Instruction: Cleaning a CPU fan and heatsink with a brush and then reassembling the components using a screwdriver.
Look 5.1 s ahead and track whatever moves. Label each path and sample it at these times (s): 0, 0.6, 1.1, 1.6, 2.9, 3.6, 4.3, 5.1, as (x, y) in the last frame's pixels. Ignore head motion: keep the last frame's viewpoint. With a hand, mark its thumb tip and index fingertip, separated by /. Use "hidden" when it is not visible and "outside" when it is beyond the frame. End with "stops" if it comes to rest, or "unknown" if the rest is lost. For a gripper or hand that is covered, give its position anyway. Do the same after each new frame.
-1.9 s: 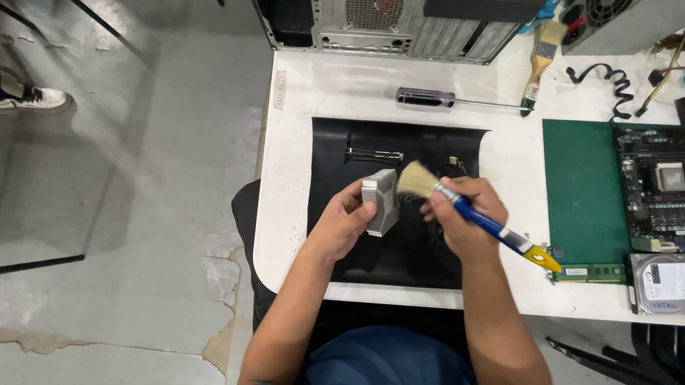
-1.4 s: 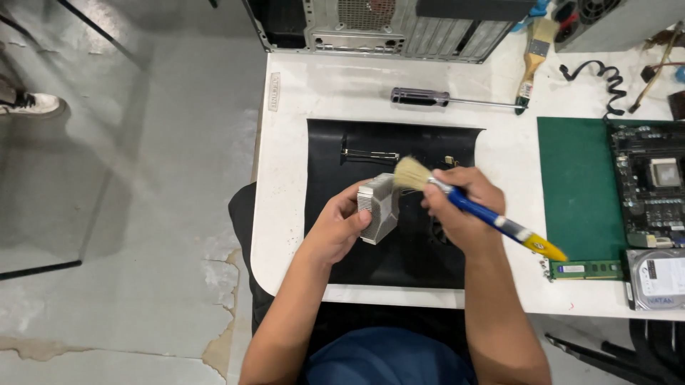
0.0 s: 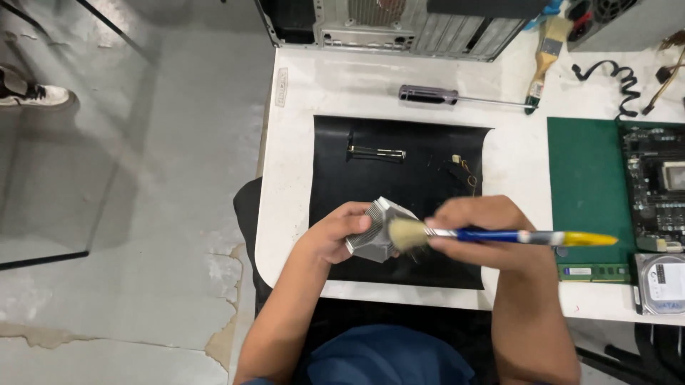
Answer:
finned aluminum heatsink: (378, 230) (380, 228) (380, 224) (385, 230) (384, 211) (382, 227) (386, 214) (379, 215)
blue and yellow handled brush: (501, 235) (500, 245) (517, 248) (521, 233) (489, 226) (497, 215) (464, 228) (479, 236)
left hand: (371, 222)/(399, 224) (374, 223)/(400, 219) (374, 216)/(401, 217) (385, 243)/(396, 221) (376, 233)/(381, 188) (386, 263)/(393, 201) (395, 254)/(393, 188) (368, 215)/(393, 196)
right hand: (429, 243)/(435, 234) (427, 241)/(434, 231) (445, 245)/(456, 236) (452, 210)/(460, 200) (434, 209)/(441, 204) (445, 204)/(449, 194) (427, 219)/(436, 215) (440, 210)/(453, 205)

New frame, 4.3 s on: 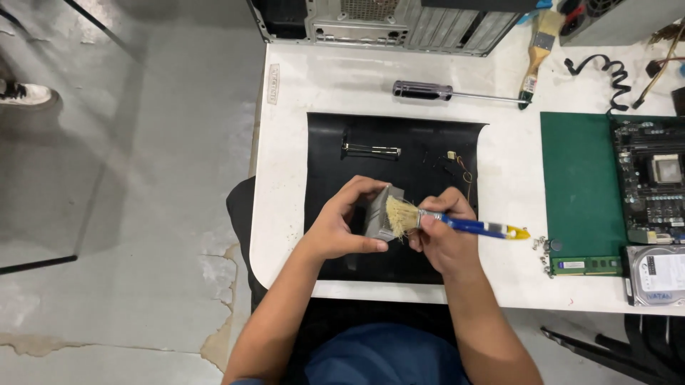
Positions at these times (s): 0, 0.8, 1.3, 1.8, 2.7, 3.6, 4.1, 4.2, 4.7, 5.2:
finned aluminum heatsink: (382, 213) (374, 214) (372, 205) (374, 206) (367, 196) (369, 188) (369, 186) (368, 184) (366, 190) (369, 195)
blue and yellow handled brush: (460, 225) (475, 232) (461, 238) (478, 233) (451, 237) (456, 236) (477, 232) (454, 220) (469, 233) (476, 229)
left hand: (392, 253)/(388, 186) (363, 215)/(388, 194) (377, 215)/(374, 191) (383, 216)/(372, 188) (373, 206)/(364, 178) (366, 194)/(351, 188) (366, 192)/(350, 186) (367, 193)/(348, 187) (360, 198)/(346, 192) (366, 203)/(351, 197)
right hand: (423, 216)/(432, 212) (436, 207)/(448, 202) (411, 223)/(420, 215) (419, 222)/(428, 213) (408, 214)/(416, 212) (415, 214)/(421, 206) (418, 217)/(431, 205) (419, 191)/(429, 189) (418, 211)/(428, 201) (420, 216)/(430, 201)

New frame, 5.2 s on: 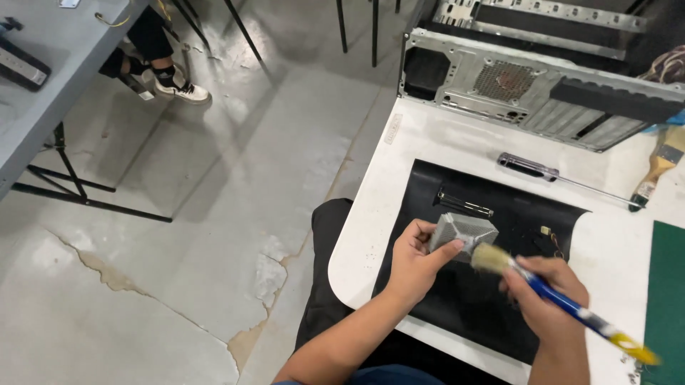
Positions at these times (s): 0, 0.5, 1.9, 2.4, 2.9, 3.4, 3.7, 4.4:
finned aluminum heatsink: (463, 237) (469, 236) (469, 244) (471, 254) (471, 249) (479, 248) (474, 244) (473, 242)
blue and yellow handled brush: (563, 304) (577, 309) (556, 287) (556, 301) (550, 303) (545, 311) (544, 306) (558, 304)
left hand: (460, 244)/(445, 235) (462, 243)/(448, 234) (466, 258)/(450, 228) (470, 266)/(462, 247) (471, 264)/(463, 242) (474, 263)/(471, 241) (471, 256)/(466, 237) (468, 249)/(463, 232)
right hand: (505, 274)/(518, 263) (523, 289)/(534, 279) (535, 246)/(520, 241) (525, 264)/(541, 261) (513, 269)/(527, 263) (510, 280)/(520, 274) (510, 274)/(522, 268) (539, 268)/(557, 272)

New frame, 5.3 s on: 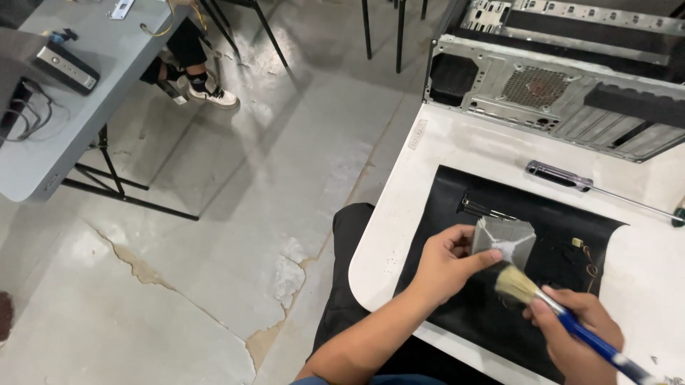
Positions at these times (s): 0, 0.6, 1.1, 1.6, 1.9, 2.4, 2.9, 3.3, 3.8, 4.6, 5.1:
finned aluminum heatsink: (504, 244) (499, 241) (492, 241) (494, 240) (486, 236) (464, 244) (460, 247) (479, 251) (497, 256) (504, 255) (514, 271)
blue and yellow handled brush: (579, 332) (587, 336) (591, 328) (598, 336) (604, 331) (594, 344) (595, 342) (591, 325) (621, 322) (604, 320) (657, 350)
left hand: (498, 256)/(491, 237) (495, 252)/(486, 236) (498, 252)/(486, 233) (499, 253)/(488, 235) (490, 246)/(480, 228) (459, 255)/(453, 228) (467, 260)/(458, 239) (484, 265)/(472, 241) (486, 258)/(499, 256) (505, 270)/(510, 271) (515, 282)/(516, 291)
right hand: (533, 301)/(544, 291) (541, 300)/(557, 295) (558, 284)/(572, 282) (537, 295)/(547, 289) (560, 283)/(568, 282) (535, 308)/(548, 298) (533, 307)/(542, 295) (525, 290)/(540, 282) (565, 281)/(570, 279) (547, 283)/(553, 278) (568, 308)/(582, 299)

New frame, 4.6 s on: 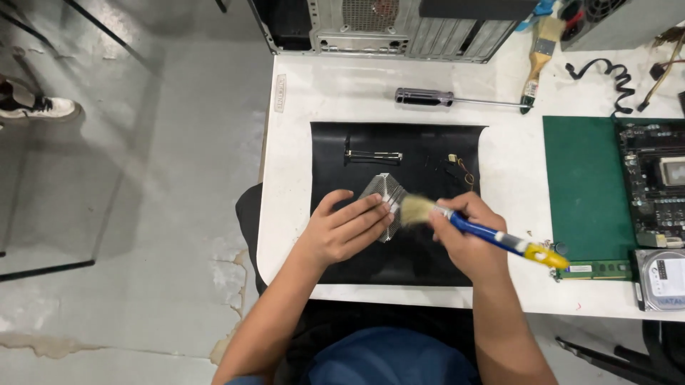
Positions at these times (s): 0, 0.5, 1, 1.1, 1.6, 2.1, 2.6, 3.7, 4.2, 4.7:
finned aluminum heatsink: (383, 206) (393, 222) (398, 218) (380, 202) (363, 186) (364, 200) stops
blue and yellow handled brush: (483, 232) (521, 250) (537, 223) (532, 226) (516, 244) (489, 241) (407, 219) (401, 218) stops
left hand: (388, 221)/(395, 219) (396, 232)/(402, 239) (389, 218)/(391, 215) (386, 217)/(369, 192) (362, 193)/(368, 187) (256, 205)/(353, 162) (249, 201)/(341, 162) (251, 115)/(255, 63) (354, 117)/(358, 71) (352, 159)/(346, 125)
right hand: (435, 211)/(439, 204) (452, 233)/(462, 220) (492, 181)/(502, 180) (486, 188)/(495, 186) (469, 215)/(476, 209) (442, 223)/(447, 212) (413, 200)/(395, 189) (293, 134)/(283, 74) (385, 109)/(360, 47) (423, 152)/(428, 124)

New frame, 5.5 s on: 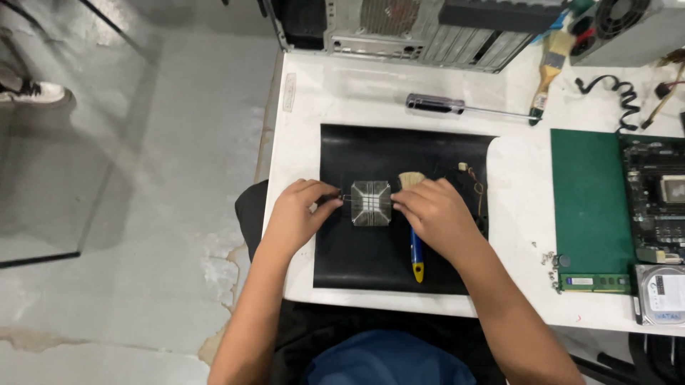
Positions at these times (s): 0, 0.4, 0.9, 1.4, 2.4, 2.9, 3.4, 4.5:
finned aluminum heatsink: (371, 203) (371, 203) (371, 203) (370, 204) (370, 190) (376, 204) (375, 213) (364, 217)
metal heatsink retention clip: (368, 198) (371, 200) (370, 202) (370, 202) (371, 188) (375, 201) (373, 214) (364, 218)
left hand: (340, 201)/(339, 193) (370, 177)/(375, 171) (369, 178)/(372, 172) (352, 234)/(356, 178) (374, 215)/(349, 179) (377, 233)/(349, 204) (353, 218)/(364, 207) (354, 254)/(357, 184)
right hand: (394, 205)/(395, 200) (360, 233)/(363, 227) (365, 231)/(371, 226) (405, 224)/(413, 194) (408, 201)/(406, 201) (388, 190)/(377, 189) (377, 195)/(376, 190) (391, 229)/(389, 223)

